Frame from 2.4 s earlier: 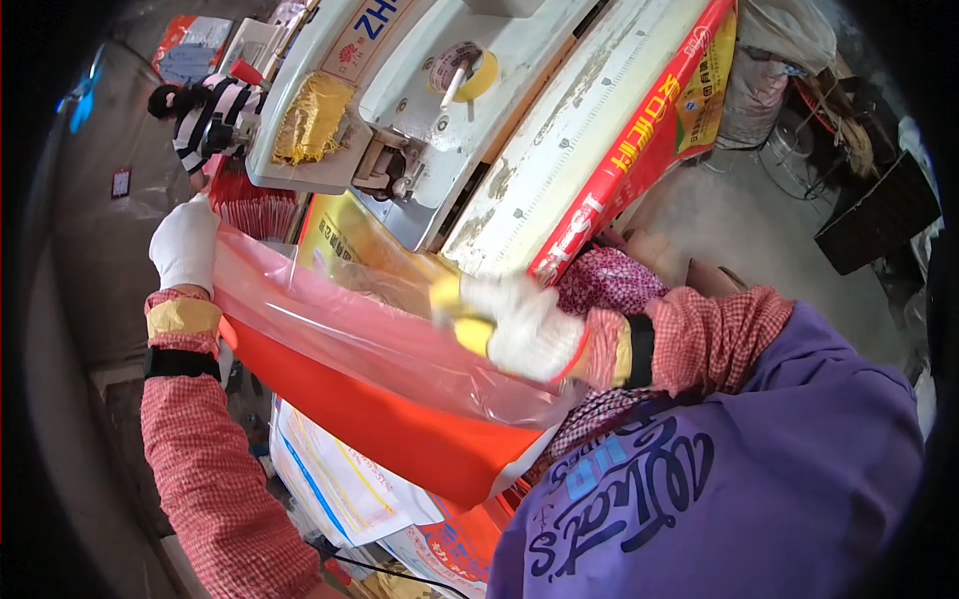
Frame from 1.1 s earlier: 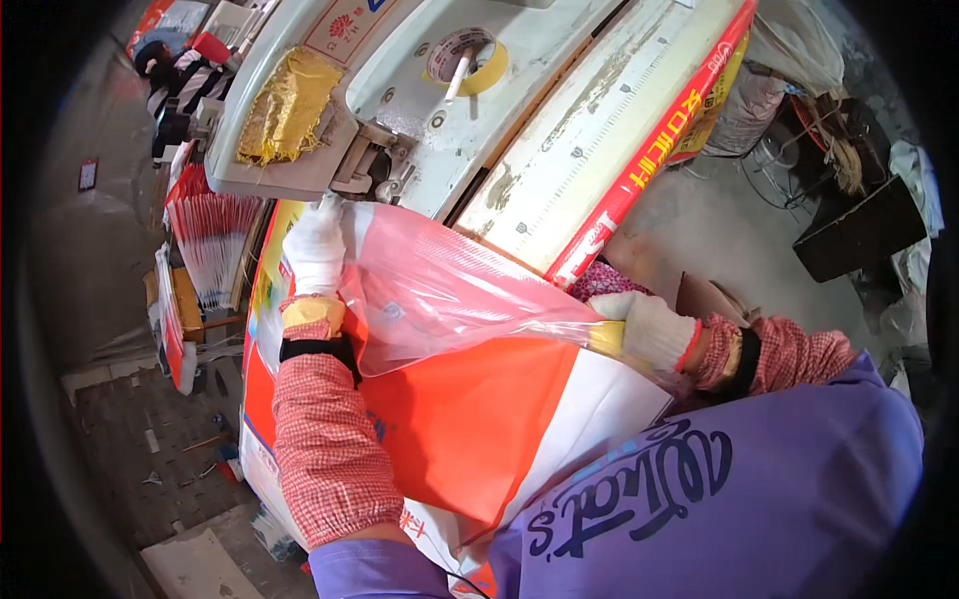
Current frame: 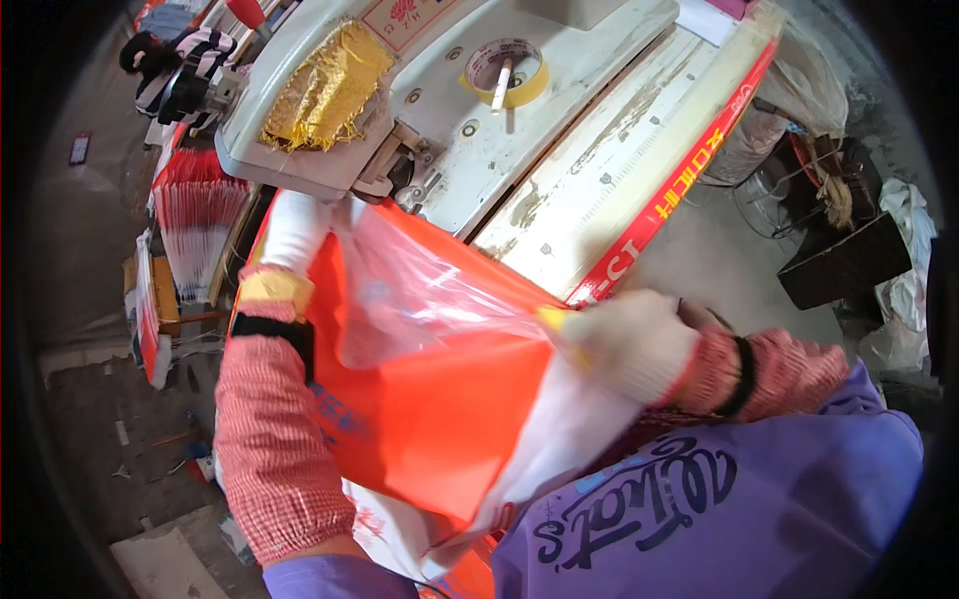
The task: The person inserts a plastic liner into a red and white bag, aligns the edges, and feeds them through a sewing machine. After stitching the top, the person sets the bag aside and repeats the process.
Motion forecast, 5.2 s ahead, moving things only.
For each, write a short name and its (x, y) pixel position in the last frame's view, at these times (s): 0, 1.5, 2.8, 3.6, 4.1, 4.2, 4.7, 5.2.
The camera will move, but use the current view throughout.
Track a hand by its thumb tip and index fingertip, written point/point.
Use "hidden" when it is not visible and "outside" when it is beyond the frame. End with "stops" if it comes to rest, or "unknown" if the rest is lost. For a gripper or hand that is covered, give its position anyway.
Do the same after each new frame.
red and white bag with clear liner: (442, 382) (330, 365) (319, 334) (335, 355) (376, 401) (336, 383) (217, 356) (183, 467)
left hand: (329, 193)/(325, 183) outside (554, 495)/(513, 479) (611, 478)/(599, 456) (564, 557)/(538, 551) (555, 500)/(540, 496) (327, 263)/(320, 269) (183, 549)/(143, 547)
right hand: (562, 341)/(574, 341) (411, 259)/(391, 254) (381, 292)/(384, 280) (374, 291)/(372, 281) (448, 273)/(453, 264) (447, 258)/(447, 239) (394, 324)/(369, 255) (328, 409)/(324, 389)

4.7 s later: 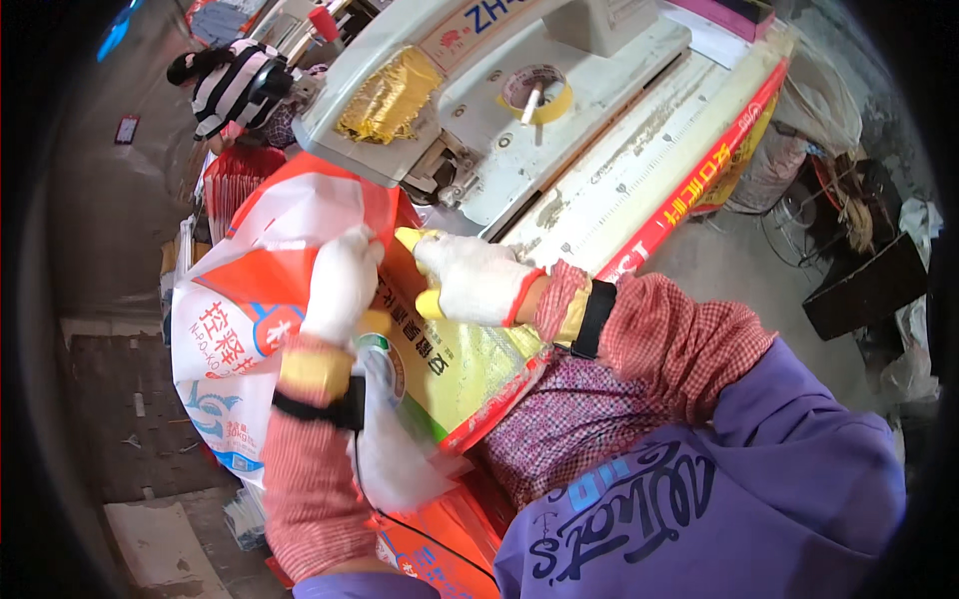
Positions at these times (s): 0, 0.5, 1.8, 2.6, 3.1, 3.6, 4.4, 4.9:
red and white bag with clear liner: (270, 299) (204, 411) (346, 488) (322, 552) outside (436, 578) (414, 575) (414, 575)
left hand: (375, 244)/(368, 249) (189, 476)/(148, 463) (470, 542)/(454, 550) (461, 534)/(422, 530) outside (531, 584)/(550, 570) (347, 454)/(343, 455) (332, 414)/(331, 417)
right hand: (428, 301)/(412, 242) (358, 367)/(357, 350) (396, 377)/(385, 370) (297, 356)/(277, 345) (404, 467)/(385, 462) (439, 431)/(434, 434) (519, 491)/(497, 494) (326, 385)/(345, 382)

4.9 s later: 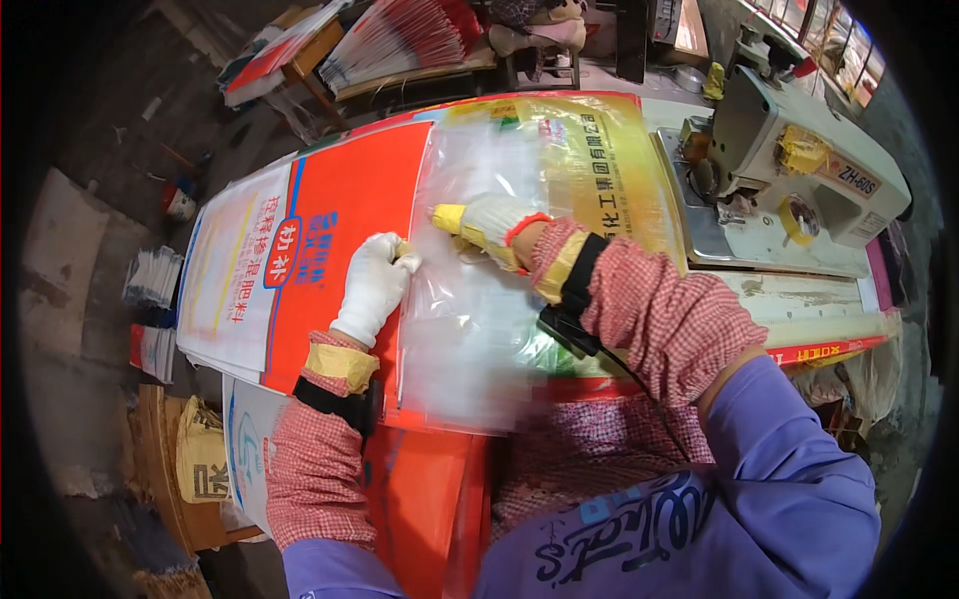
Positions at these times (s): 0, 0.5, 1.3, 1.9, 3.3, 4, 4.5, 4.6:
red and white bag with clear liner: (307, 255) (303, 258) (335, 278) (352, 282) (473, 275) (471, 292) (477, 375) (523, 361)
left hand: (410, 256)/(403, 258) (395, 262)/(391, 262) (258, 289)/(256, 294) (298, 432)/(289, 428) outside (676, 14)/(657, 4) (626, 124)/(616, 121) (625, 151)/(628, 147)
right hand: (444, 224)/(457, 240) (428, 195)/(441, 222) (472, 251)/(473, 241) (456, 199)/(451, 215) (633, 388)/(627, 392) (681, 351)/(665, 343) (694, 397)/(681, 384) (708, 421)/(697, 406)

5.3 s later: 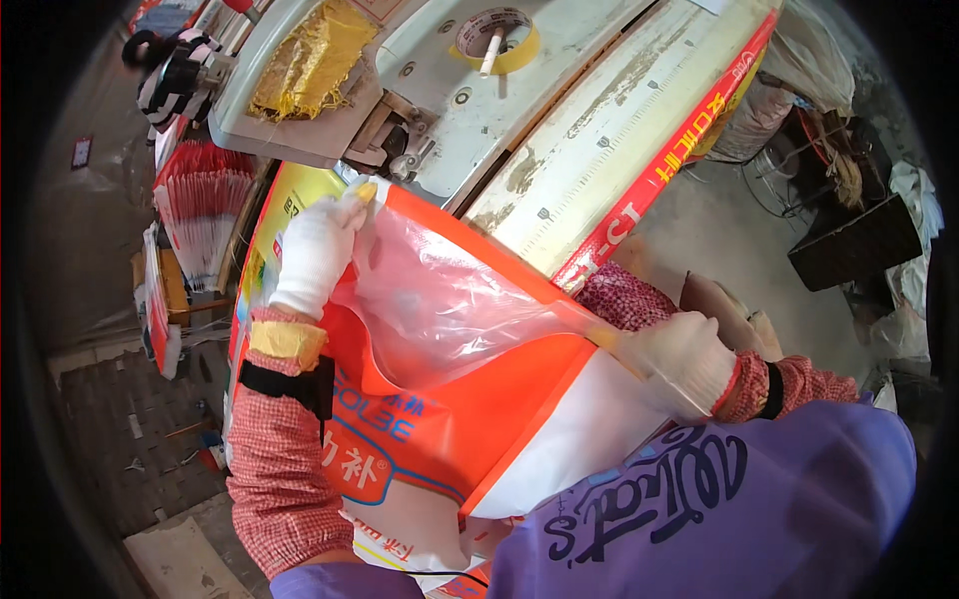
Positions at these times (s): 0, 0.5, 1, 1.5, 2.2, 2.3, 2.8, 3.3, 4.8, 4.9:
red and white bag with clear liner: (442, 389) (328, 313) (333, 228) (321, 293) (325, 322) (315, 326) (323, 351) (297, 278) (345, 301) (315, 287)
left hand: (356, 219)/(357, 203) (256, 154)/(248, 152) (490, 326)/(557, 307) (449, 515)/(386, 491) (533, 503)/(516, 503) (535, 502)/(518, 497) (536, 494)/(531, 487) (420, 489)/(372, 450) (397, 387)/(394, 330) (425, 451)/(435, 437)
right hand: (633, 366)/(633, 353) (407, 223)/(409, 215) (417, 213)/(397, 201) (399, 217)/(375, 222) (391, 322)/(383, 307) (391, 322)/(389, 309) (397, 249)/(399, 241) (415, 261)/(415, 243) (453, 292)/(432, 318) (408, 281)/(412, 269)

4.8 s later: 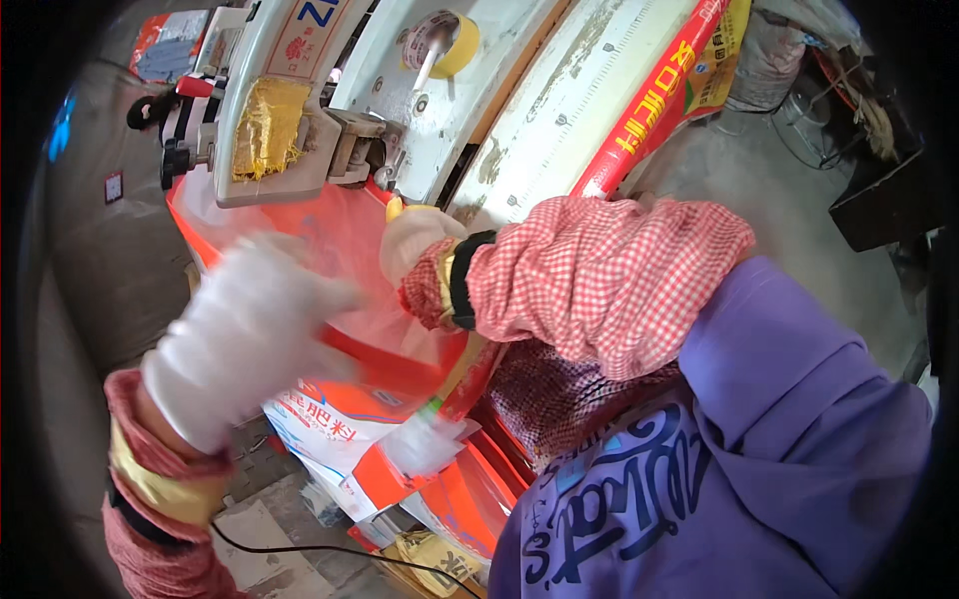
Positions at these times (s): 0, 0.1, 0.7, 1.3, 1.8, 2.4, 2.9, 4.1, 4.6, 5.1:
red and white bag with clear liner: (330, 307) (322, 291) (270, 303) (286, 333) (317, 356) (395, 430) (406, 419) (401, 443) (433, 482) (504, 496)
left hand: (360, 371)/(357, 329) (376, 419)/(382, 409) (399, 245)/(395, 250) (210, 467)/(195, 464) (358, 419)/(349, 409) (420, 544)/(426, 533) (468, 522)/(477, 520) (508, 524)/(510, 517) (513, 563)/(515, 555) (573, 554)/(577, 534)
right hand: (430, 285)/(415, 308) (418, 270)/(422, 258) (380, 229)/(382, 225) (355, 288)/(350, 279) (376, 303)/(359, 300) (307, 401)/(287, 374) (399, 312)/(384, 303) (449, 465)/(445, 467) (424, 385)/(401, 375) (482, 420)/(480, 407)

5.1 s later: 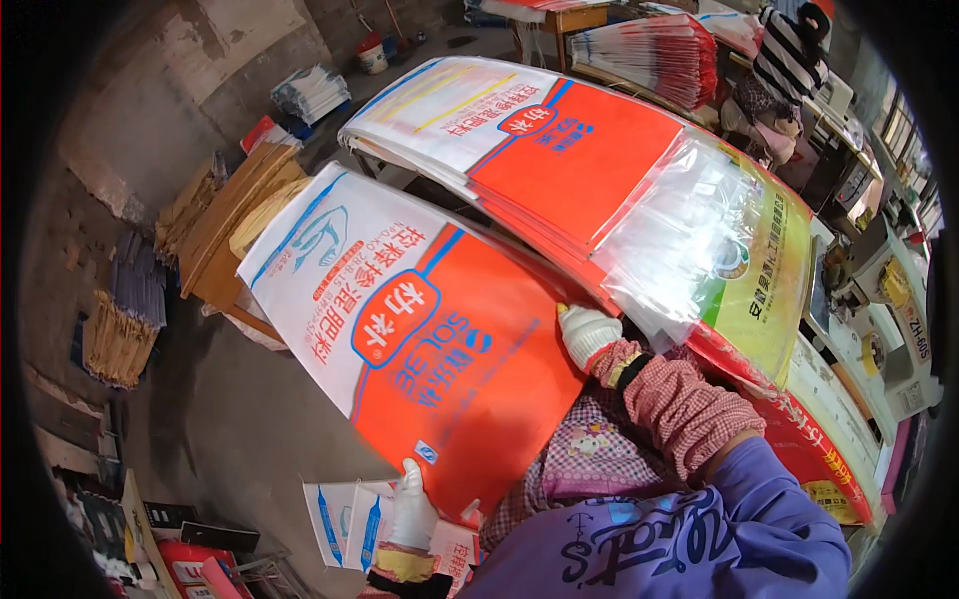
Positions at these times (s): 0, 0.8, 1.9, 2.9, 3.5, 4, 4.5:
red and white bag with clear liner: (427, 337) (607, 357) stops
red and white bag with clear liner: (524, 135) (524, 135) (572, 179) (583, 209) (559, 247) (555, 192) (629, 213)
left hand: (404, 462)/(425, 456) (568, 223)/(553, 218) (694, 268)/(675, 256) (702, 143)/(694, 141) (790, 210)/(806, 199) (762, 115)/(754, 114) (844, 116)/(841, 108)
right hand: (565, 322)/(572, 318) (617, 352)/(604, 334) (737, 291)/(734, 295) (761, 199)/(744, 205) (681, 220)/(675, 194) (656, 243)/(647, 233) (691, 379)/(691, 366)

